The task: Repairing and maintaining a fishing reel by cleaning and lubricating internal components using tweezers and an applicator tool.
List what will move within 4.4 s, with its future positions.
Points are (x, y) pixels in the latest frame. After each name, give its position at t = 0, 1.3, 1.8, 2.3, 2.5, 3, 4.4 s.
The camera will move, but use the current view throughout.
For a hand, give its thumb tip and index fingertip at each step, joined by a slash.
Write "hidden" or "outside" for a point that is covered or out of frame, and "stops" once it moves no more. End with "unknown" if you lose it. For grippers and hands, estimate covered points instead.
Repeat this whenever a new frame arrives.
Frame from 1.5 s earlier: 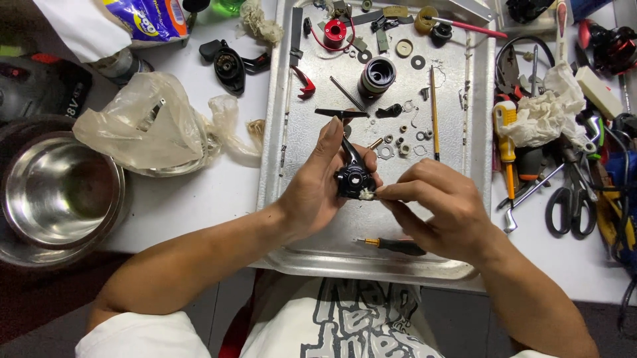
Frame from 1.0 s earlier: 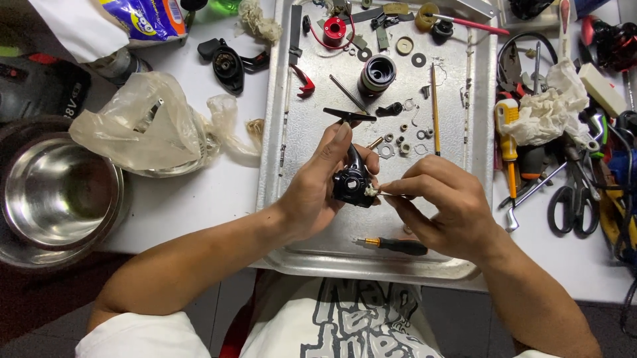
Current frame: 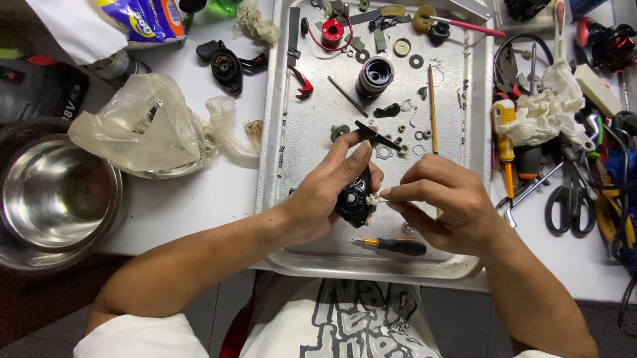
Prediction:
metal tweezers: (398, 201) (382, 223) (424, 179) (423, 180) (426, 181) (420, 182) (425, 195)
small white tissue wad: (372, 200) (358, 220) (393, 175) (387, 176) (386, 171) (384, 172) (375, 189)
left hand: (365, 147)/(375, 137) (363, 136)/(367, 143) (388, 171)/(385, 160) (386, 174)/(383, 177) (381, 169)/(381, 173) (381, 169)/(381, 171) (369, 144)/(387, 160)
right hand: (390, 195)/(384, 198) (376, 216)/(367, 221) (408, 181)/(408, 172) (405, 181)/(404, 172) (417, 180)/(409, 167) (391, 195)/(391, 166) (399, 194)/(397, 188)

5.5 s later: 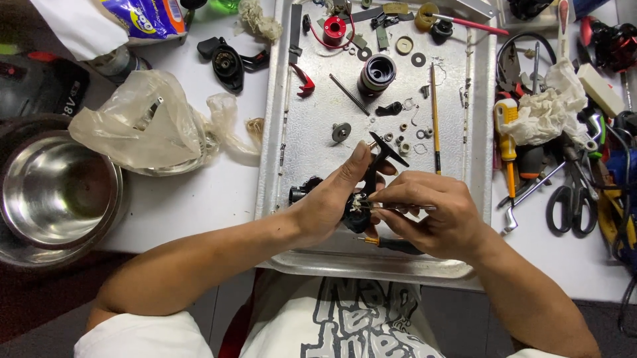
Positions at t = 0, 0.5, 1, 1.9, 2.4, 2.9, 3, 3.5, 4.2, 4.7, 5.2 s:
black fishing reel body: (363, 197) (363, 196) (362, 196) (347, 180) (351, 185) (350, 175) (354, 175) (356, 169) (360, 176) stops
metal tweezers: (400, 206) (400, 208) (398, 203) (412, 195) (401, 202) (426, 185) (433, 178) (425, 192) (401, 209) stops
small white tissue wad: (356, 203) (355, 201) (354, 200) (365, 184) (358, 191) (379, 176) (386, 169) (378, 184) (360, 195) stops
left hand: (366, 146)/(402, 174) (362, 143)/(400, 174) (367, 144)/(401, 176) (342, 121)/(368, 137) (347, 126)/(374, 143) (340, 126)/(366, 137) (348, 143)/(363, 135) (350, 187)/(352, 130) (354, 185)/(354, 142) (354, 181)/(353, 142) (357, 175)/(353, 142)
right hand: (373, 207)/(369, 201) (374, 207)/(369, 199) (375, 205)/(369, 197) (386, 189)/(385, 183) (375, 196)/(373, 194) (400, 181)/(399, 176) (409, 175)/(407, 168) (401, 188)/(399, 182) (380, 199)/(375, 199) stops

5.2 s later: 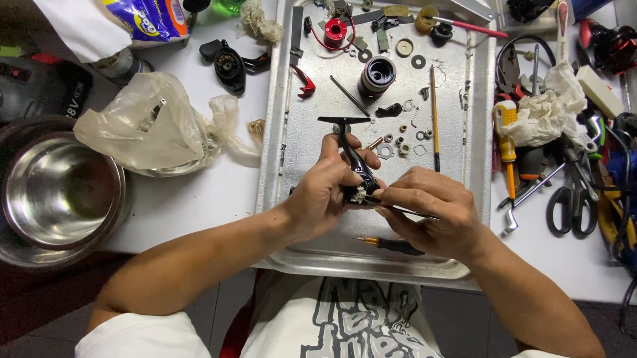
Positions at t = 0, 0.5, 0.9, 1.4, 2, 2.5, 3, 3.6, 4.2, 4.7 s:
black fishing reel body: (362, 176) (363, 176) (355, 176) (358, 177) (360, 178) (360, 169) (360, 167) (376, 165) (401, 141) (428, 87)
metal tweezers: (400, 208) (399, 208) (404, 209) (396, 215) (393, 211) (452, 177) (445, 177) (445, 181) (484, 141) (509, 67)
small white tissue wad: (358, 196) (359, 195) (364, 198) (357, 206) (358, 196) (402, 169) (396, 176) (394, 176) (427, 137) (448, 58)
left hand: (357, 176)/(354, 143) (359, 173)/(355, 143) (351, 135)/(354, 137) (346, 129)/(355, 142) (349, 135)/(360, 144) (353, 171)/(354, 132) (350, 196)/(362, 123) (381, 188)/(384, 122) (391, 176)/(409, 106) (418, 123)/(440, 60)
right hand: (380, 199)/(374, 200) (380, 198)/(375, 199) (382, 200)/(376, 196) (373, 208)/(370, 206) (372, 202)/(367, 198) (428, 178)/(426, 166) (420, 178)/(418, 170) (419, 182)/(417, 171) (454, 143)/(451, 133) (477, 67)/(474, 55)

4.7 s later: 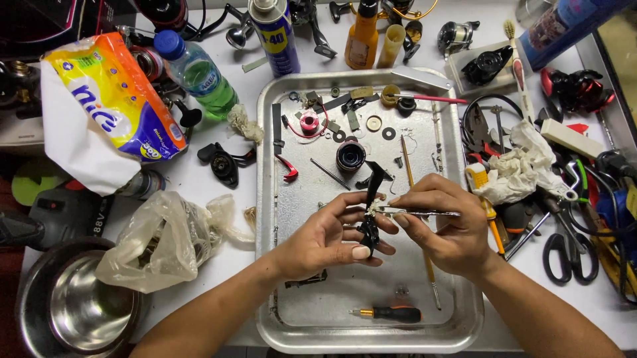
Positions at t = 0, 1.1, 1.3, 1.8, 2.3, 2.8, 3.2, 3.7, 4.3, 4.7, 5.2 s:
black fishing reel body: (369, 224) (358, 182) (364, 186) (369, 198) (350, 193) (355, 191) (354, 187) (369, 196) (383, 200) (385, 201) (378, 197)
metal tweezers: (420, 213) (428, 189) (428, 189) (419, 197) (430, 195) (470, 183) (456, 193) (439, 208) (434, 209) (430, 204) (441, 207)
small white tissue wad: (376, 207) (376, 183) (377, 180) (373, 185) (380, 187) (416, 167) (403, 177) (383, 195) (379, 198) (384, 183) (388, 192)
left hand: (363, 257)/(379, 198) (349, 204)/(367, 149) (361, 212)/(380, 157) (371, 221)/(387, 161) (360, 221)/(367, 150) (365, 223)/(363, 143) (355, 219)/(362, 145) (352, 209)/(377, 161) (364, 217)/(388, 169) (373, 226)/(392, 174) (362, 211)/(382, 162)
right hand: (398, 213)/(394, 203) (401, 194)/(405, 175) (402, 194)/(405, 175) (394, 198)/(393, 179) (407, 199)/(409, 184) (440, 181)/(448, 164) (430, 194)/(437, 176) (412, 208)/(411, 188) (403, 212)/(402, 191) (404, 202)/(406, 183) (411, 208)/(414, 185)

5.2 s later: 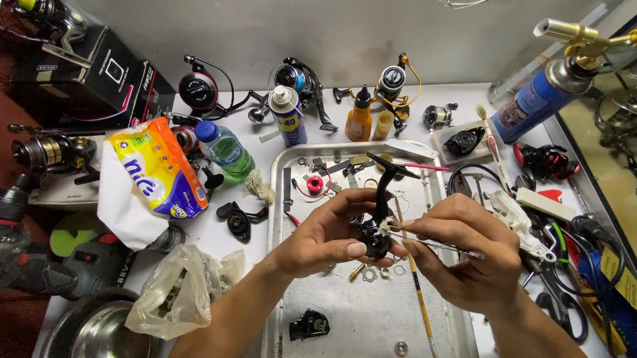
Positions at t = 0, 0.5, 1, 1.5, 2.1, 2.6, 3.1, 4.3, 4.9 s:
black fishing reel body: (375, 231) (369, 223) (380, 235) (380, 236) (380, 236) (379, 231) (379, 229) (364, 226) (364, 219)
metal tweezers: (436, 245) (462, 238) (425, 244) (430, 235) (425, 229) (445, 224) (437, 230) (420, 235) (434, 220)
small white tissue wad: (384, 228) (406, 220) (375, 230) (379, 224) (376, 227) (392, 215) (387, 218) (377, 227) (388, 209)
left hand: (359, 246)/(380, 195) (349, 222)/(381, 176) (360, 236)/(387, 186) (354, 249)/(388, 197) (360, 254)/(385, 197) (372, 265)/(384, 200) (380, 267)/(381, 200) (383, 255)/(381, 192) (382, 251)/(363, 180)
right hand: (407, 245)/(409, 222) (433, 235)/(443, 218) (396, 246)/(397, 224) (401, 234)/(402, 220) (399, 235)/(396, 222) (416, 224)/(418, 211) (409, 232)/(411, 215) (395, 237)/(394, 223) (406, 219)/(409, 205)

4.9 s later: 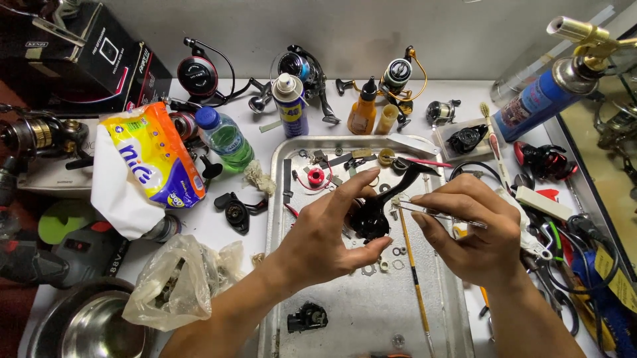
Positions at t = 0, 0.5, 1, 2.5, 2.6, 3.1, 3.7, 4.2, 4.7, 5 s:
metal tweezers: (443, 215) (431, 216) (425, 215) (434, 214) (440, 209) (466, 198) (430, 221) (423, 221) (425, 217) (442, 210)
small white tissue wad: (396, 203) (389, 201) (384, 198) (392, 195) (398, 190) (420, 178) (384, 205) (378, 208) (379, 207) (394, 196)
left hand: (388, 245)/(373, 173) (391, 243)/(365, 173) (394, 244)/(369, 176) (388, 241)/(367, 166) (384, 238)/(375, 172) (372, 227)/(388, 187) (359, 210)/(385, 184) (360, 216)/(387, 186) (358, 213)/(383, 184) (353, 206)/(382, 182)
right hand: (415, 214)/(418, 199) (404, 215)/(407, 198) (398, 212)/(403, 197) (405, 211)/(412, 195) (414, 205)/(420, 192) (437, 193)/(445, 181) (400, 220)/(405, 203) (395, 222)/(397, 206) (396, 222)/(398, 202) (413, 211)/(416, 195)

